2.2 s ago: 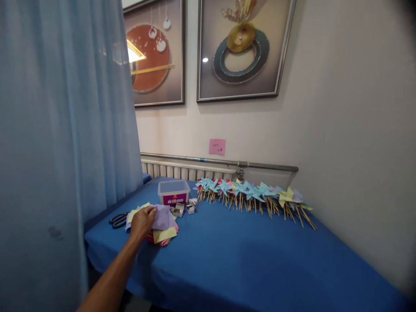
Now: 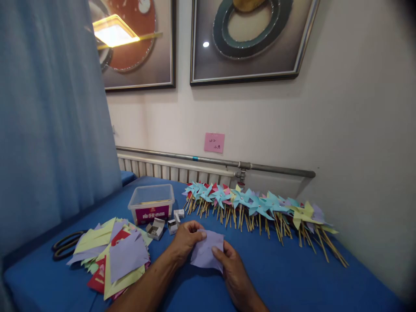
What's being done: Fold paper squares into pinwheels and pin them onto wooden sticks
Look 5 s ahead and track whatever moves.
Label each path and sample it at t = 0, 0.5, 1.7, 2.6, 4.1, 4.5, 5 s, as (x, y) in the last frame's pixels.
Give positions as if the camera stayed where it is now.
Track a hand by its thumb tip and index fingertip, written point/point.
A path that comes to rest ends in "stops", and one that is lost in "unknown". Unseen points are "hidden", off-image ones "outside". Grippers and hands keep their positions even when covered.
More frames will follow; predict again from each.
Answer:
left hand: (210, 234)/(202, 233) (211, 237)/(206, 237) (208, 236)/(202, 238) (205, 242)/(207, 246) (211, 243)/(204, 245) (212, 247)/(206, 245) (210, 249)/(204, 248)
right hand: (211, 245)/(208, 237) (218, 240)/(217, 237) (215, 244)/(212, 240) (213, 244)/(211, 242) (212, 246)/(210, 241) (209, 247)/(207, 245) (209, 247)/(206, 243)

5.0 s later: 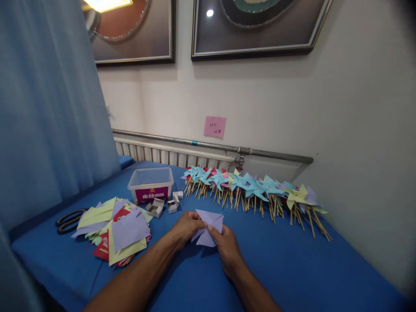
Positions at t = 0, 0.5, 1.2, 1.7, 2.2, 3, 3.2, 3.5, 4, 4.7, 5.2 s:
right hand: (206, 223)/(204, 221) (207, 222)/(204, 220) (207, 222)/(204, 221) (219, 212)/(210, 218) (208, 219)/(211, 220) (208, 220)/(213, 220) (208, 220)/(212, 221) (207, 221)/(212, 221) (209, 220)/(213, 220) (210, 218)/(214, 218) (209, 220)/(213, 215)

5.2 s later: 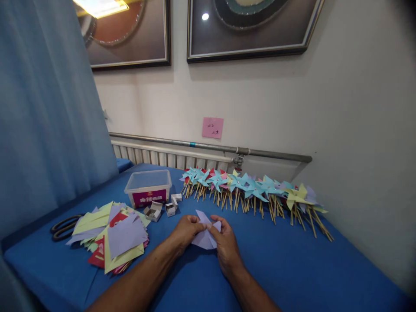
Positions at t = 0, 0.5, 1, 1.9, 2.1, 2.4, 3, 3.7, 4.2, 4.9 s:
lavender paper square (pinwheel): (207, 230) (207, 230) (207, 229) (201, 222) (202, 223) (203, 224) (205, 224) (206, 226) (207, 228) (219, 225)
left hand: (209, 226)/(200, 228) (211, 226)/(200, 229) (208, 223)/(199, 227) (200, 218)/(193, 219) (200, 219)/(194, 220) (204, 222)/(197, 224) (205, 221)/(197, 223) (208, 224)/(200, 226) (210, 225)/(201, 228) (204, 235)/(213, 225)

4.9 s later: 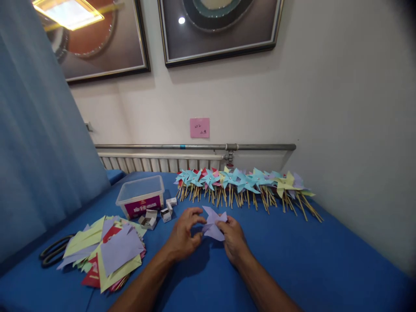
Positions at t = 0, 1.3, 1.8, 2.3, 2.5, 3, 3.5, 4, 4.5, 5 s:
lavender paper square (pinwheel): (214, 224) (208, 224) (206, 226) (205, 225) (207, 225) (204, 225) (202, 224) (202, 224) (204, 227) (209, 222)
left hand: (199, 235)/(208, 224) (199, 226)/(204, 227) (200, 227)/(201, 228) (197, 227)/(198, 227) (198, 227)/(198, 224) (206, 227)/(198, 229) (203, 226)/(199, 228) (203, 227)/(199, 227) (190, 211)/(189, 208) (190, 221)/(192, 223)
right hand: (214, 219)/(216, 216) (203, 224)/(208, 217) (201, 225)/(206, 219) (199, 225)/(204, 221) (202, 223)/(206, 219) (201, 224)/(206, 219) (201, 224)/(204, 220) (200, 223)/(200, 222) (202, 221)/(201, 219) (207, 219)/(208, 221)

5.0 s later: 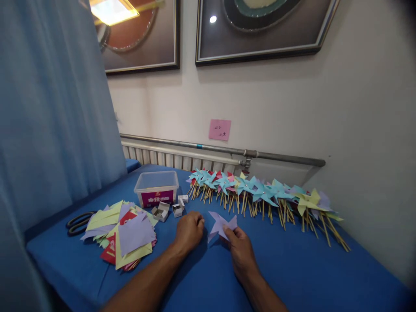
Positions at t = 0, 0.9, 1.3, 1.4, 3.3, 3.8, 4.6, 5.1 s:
small white open pin box: (177, 210) (177, 210) (177, 210) (177, 210) (180, 210) (181, 211) (183, 210) (192, 232)
left hand: (201, 220)/(203, 224) (201, 227)/(202, 229) (168, 171)/(168, 174) (168, 168)/(167, 171) (177, 210)/(177, 211) (177, 213)/(179, 216) (184, 212)/(181, 217) (181, 233)/(188, 238)

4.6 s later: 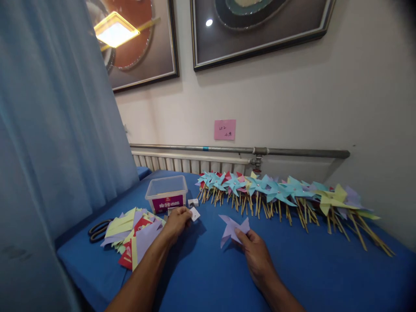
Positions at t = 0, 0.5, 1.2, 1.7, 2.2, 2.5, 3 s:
small white open pin box: (194, 214) (204, 236) (206, 236) (203, 227) (198, 234) stops
left hand: (195, 216)/(192, 221) (194, 238)/(200, 243) (202, 240)/(204, 240) (198, 230)/(200, 232) (192, 219)/(193, 221) (189, 217)/(189, 219) (194, 222)/(194, 222)

